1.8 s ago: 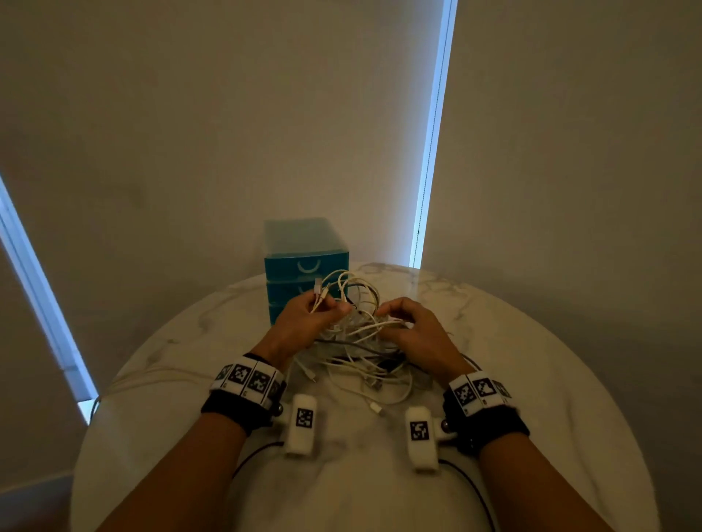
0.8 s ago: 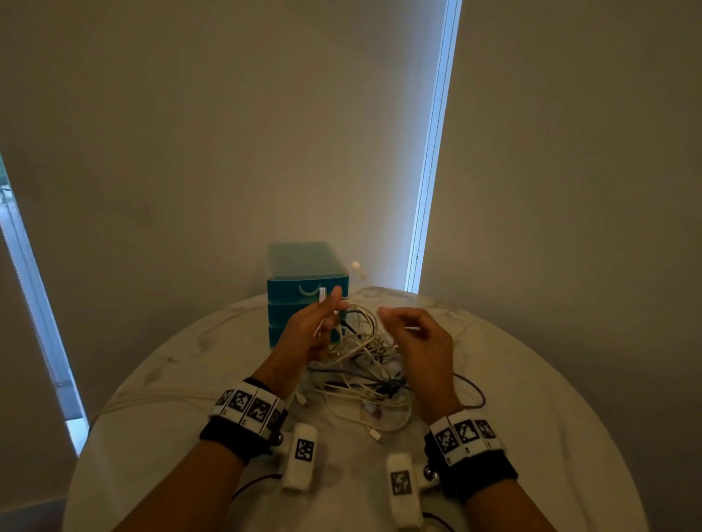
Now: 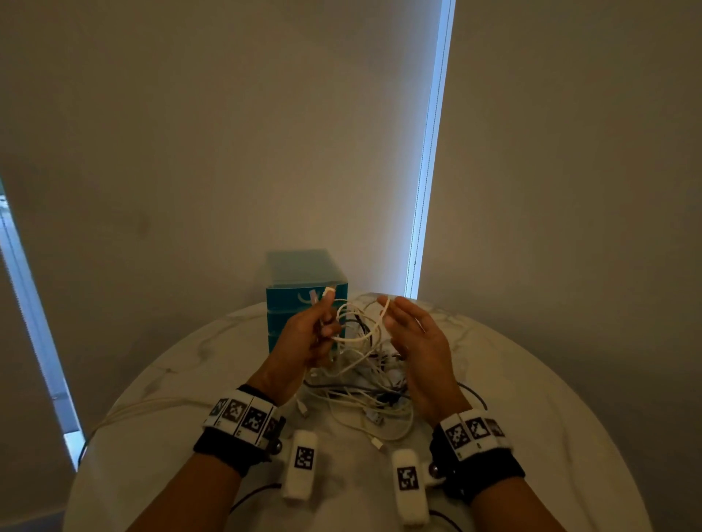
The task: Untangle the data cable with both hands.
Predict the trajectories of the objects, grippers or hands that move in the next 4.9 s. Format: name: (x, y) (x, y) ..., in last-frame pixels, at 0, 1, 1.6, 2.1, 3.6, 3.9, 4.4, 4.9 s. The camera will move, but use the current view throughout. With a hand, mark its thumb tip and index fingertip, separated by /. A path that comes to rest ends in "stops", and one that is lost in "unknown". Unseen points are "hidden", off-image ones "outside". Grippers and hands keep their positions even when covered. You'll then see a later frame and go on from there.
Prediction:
bunch of white USB cables: (353, 335) (287, 303) (356, 353) (326, 341) (333, 322) (321, 335) (314, 322) (359, 306)
tangle of white and dark cables: (360, 378) (340, 372) (367, 390) (358, 386) (368, 369) (349, 385) (343, 389) (386, 371)
left hand: (333, 289)/(332, 322) (283, 286)/(289, 290) (368, 373)/(374, 371) (330, 302)/(334, 310) (324, 290)/(337, 321) (330, 304)/(337, 322) (314, 281)/(328, 281) (373, 314)/(391, 314)
right hand: (390, 318)/(392, 301) (363, 348)/(354, 337) (392, 313)/(384, 302) (359, 329)/(344, 322) (383, 325)/(376, 304) (347, 359)/(346, 334) (349, 352)/(331, 347) (401, 304)/(387, 302)

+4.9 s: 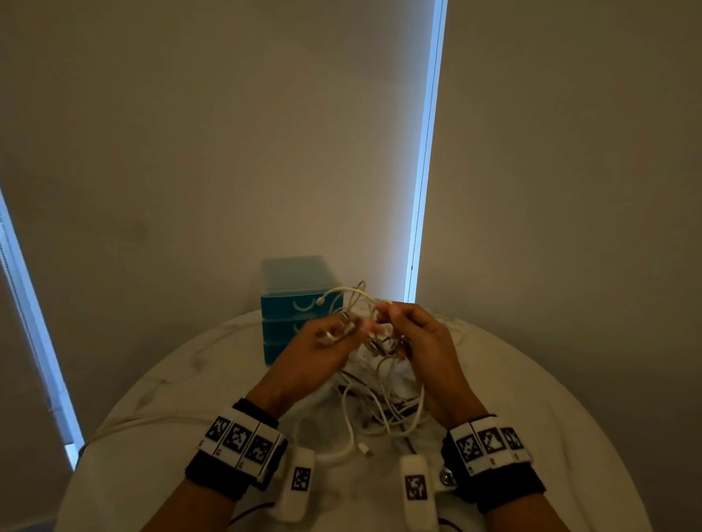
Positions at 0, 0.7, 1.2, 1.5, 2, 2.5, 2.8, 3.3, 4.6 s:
bunch of white USB cables: (353, 313) (366, 349) (363, 344) (359, 339) (335, 336) (281, 291) (298, 328) (361, 341) (142, 258)
tangle of white and dark cables: (382, 378) (385, 373) (380, 382) (384, 386) (357, 408) (361, 389) (351, 399) (338, 397) (338, 397)
left hand: (367, 322)/(385, 321) (333, 350)/(320, 368) (360, 343)/(351, 361) (334, 343)/(321, 351) (344, 324)/(344, 316) (244, 269)/(240, 260) (327, 292)/(331, 279) (364, 345)/(368, 338) (33, 136)/(130, 175)
right hand: (395, 310)/(382, 309) (454, 299)/(440, 286) (419, 300)/(392, 295) (435, 297)/(415, 282) (359, 337)/(346, 342) (371, 346)/(362, 348) (351, 337)/(358, 311) (430, 304)/(406, 281) (261, 220)/(261, 206)

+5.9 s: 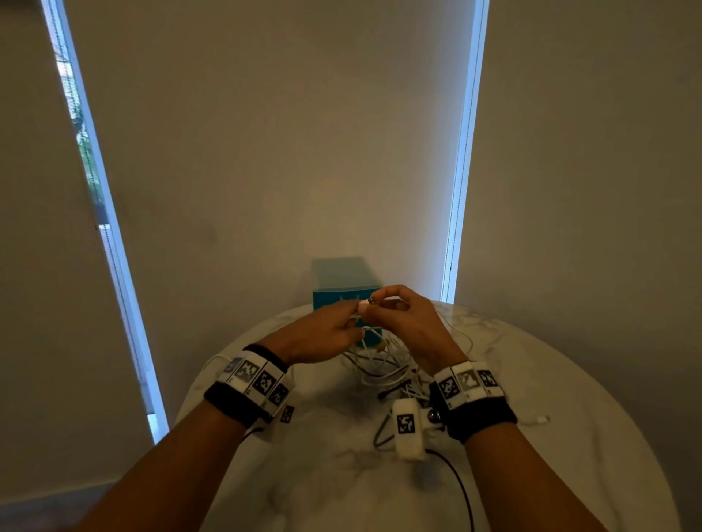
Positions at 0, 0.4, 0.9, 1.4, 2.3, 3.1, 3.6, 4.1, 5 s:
bunch of white USB cables: (362, 309) (338, 295) (308, 305) (255, 279) (356, 321) (349, 312) (360, 300) (383, 330) (369, 319)
tangle of white and dark cables: (389, 373) (389, 373) (389, 373) (389, 373) (389, 373) (408, 367) (416, 358) (425, 369) (418, 369)
left hand: (362, 330)/(378, 317) (337, 327)/(335, 277) (309, 320)/(319, 277) (161, 277)/(166, 277) (369, 283)/(378, 325) (367, 299)/(365, 315) (382, 285)/(390, 297) (408, 331)/(402, 329) (385, 318)/(385, 324)
right hand: (363, 303)/(373, 295) (331, 299)/(336, 298) (316, 295)/(319, 292) (336, 270)/(339, 261) (359, 324)/(364, 312) (416, 332)/(420, 326) (416, 317)/(414, 319) (432, 314)/(427, 319) (468, 308)/(452, 304)

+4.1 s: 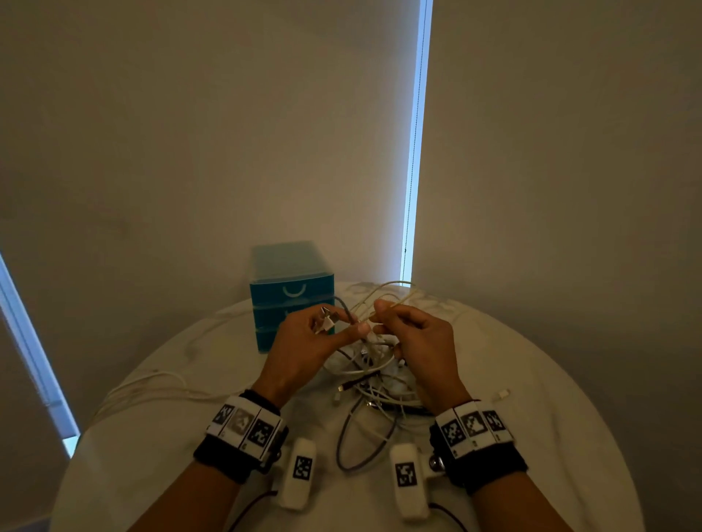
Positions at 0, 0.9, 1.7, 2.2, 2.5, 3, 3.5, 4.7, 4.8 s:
bunch of white USB cables: (332, 324) (316, 312) (298, 330) (277, 291) (354, 338) (331, 347) (341, 307) (329, 300) (337, 300)
tangle of white and dark cables: (378, 373) (371, 370) (371, 370) (377, 336) (395, 357) (377, 351) (373, 364) (388, 341) (391, 342)
left hand: (361, 323)/(354, 321) (334, 310)/(334, 316) (314, 299)/(318, 301) (275, 257)/(295, 255) (376, 352)/(387, 359) (337, 291)/(337, 283) (329, 297)/(330, 300) (323, 270)/(328, 260) (333, 272)/(335, 257)
right hand: (386, 302)/(381, 307) (426, 292)/(408, 288) (322, 340)/(312, 324) (364, 324)/(354, 336) (351, 324)/(363, 304) (384, 292)/(373, 283) (341, 321)/(356, 282) (318, 366)/(322, 359) (329, 351)/(329, 352)

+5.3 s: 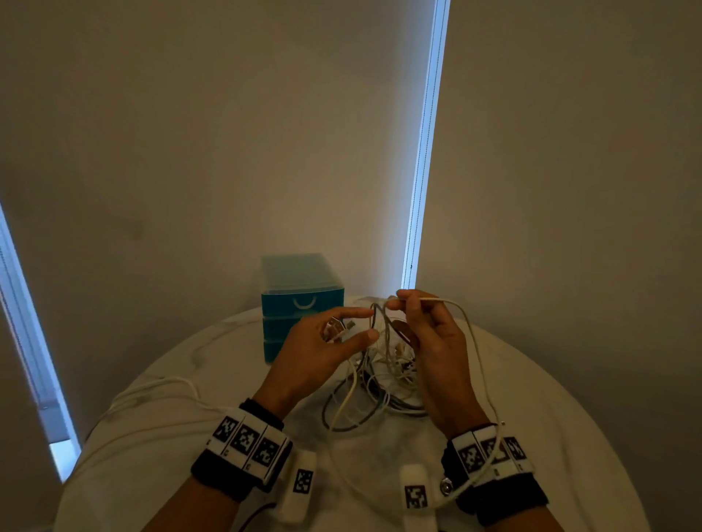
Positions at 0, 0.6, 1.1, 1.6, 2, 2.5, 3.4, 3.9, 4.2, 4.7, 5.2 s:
bunch of white USB cables: (353, 356) (279, 299) (303, 311) (327, 311) (339, 314) (323, 332) (292, 311) (189, 304) (138, 297) (234, 277) (330, 346)
tangle of white and dark cables: (382, 373) (385, 375) (374, 374) (364, 381) stops
left hand: (374, 333)/(372, 312) (276, 272)/(278, 274) (312, 278)/(316, 278) (298, 286)/(312, 304) (300, 278)/(329, 299) (297, 282)/(307, 309) (245, 271)/(264, 285) (51, 272)/(89, 267) (40, 263)/(67, 259) (242, 261)/(251, 275) (342, 341)/(332, 368)
right hand: (418, 303)/(402, 296) (430, 337)/(416, 335) (343, 345)/(349, 330) (431, 309)/(411, 310) (387, 323)/(368, 323) (356, 345)/(347, 357) (335, 351)/(332, 364) (452, 236)/(449, 226) (263, 240)/(276, 227) (323, 307)/(315, 302) (352, 324)/(347, 312)

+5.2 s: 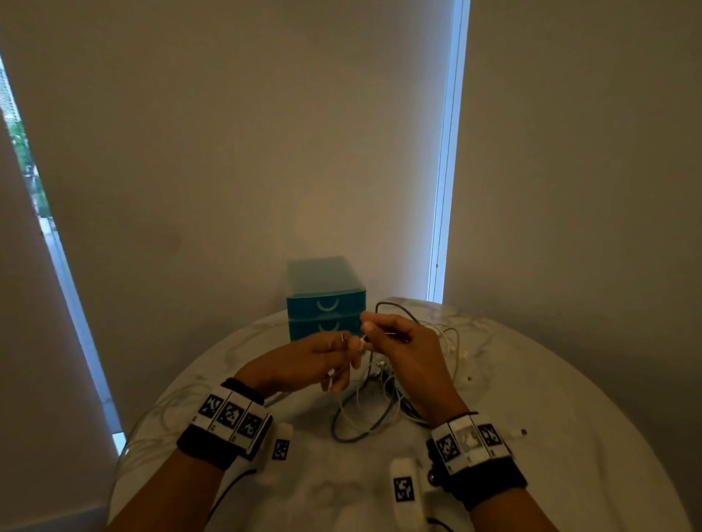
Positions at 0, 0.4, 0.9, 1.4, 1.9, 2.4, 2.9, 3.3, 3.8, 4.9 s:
bunch of white USB cables: (351, 346) (341, 342) (325, 379) (329, 359) (302, 357) (264, 333) (317, 374) (333, 355) (324, 303) (316, 321)
left hand: (362, 341)/(354, 367) (370, 304)/(350, 348) (394, 366)/(344, 366) (196, 408)/(202, 414) (271, 369)/(268, 313) (194, 324)/(161, 324) (294, 348)/(289, 310) (369, 366)/(356, 366) (342, 289)/(343, 316) (326, 306)/(341, 318)
right hand: (372, 324)/(367, 312) (357, 368)/(350, 344) (326, 365)/(311, 377) (380, 331)/(368, 341) (341, 326)/(328, 340) (330, 311)/(317, 339) (322, 343)/(302, 374) (323, 371)/(313, 374) (334, 362)/(327, 358) (376, 351)/(364, 374)

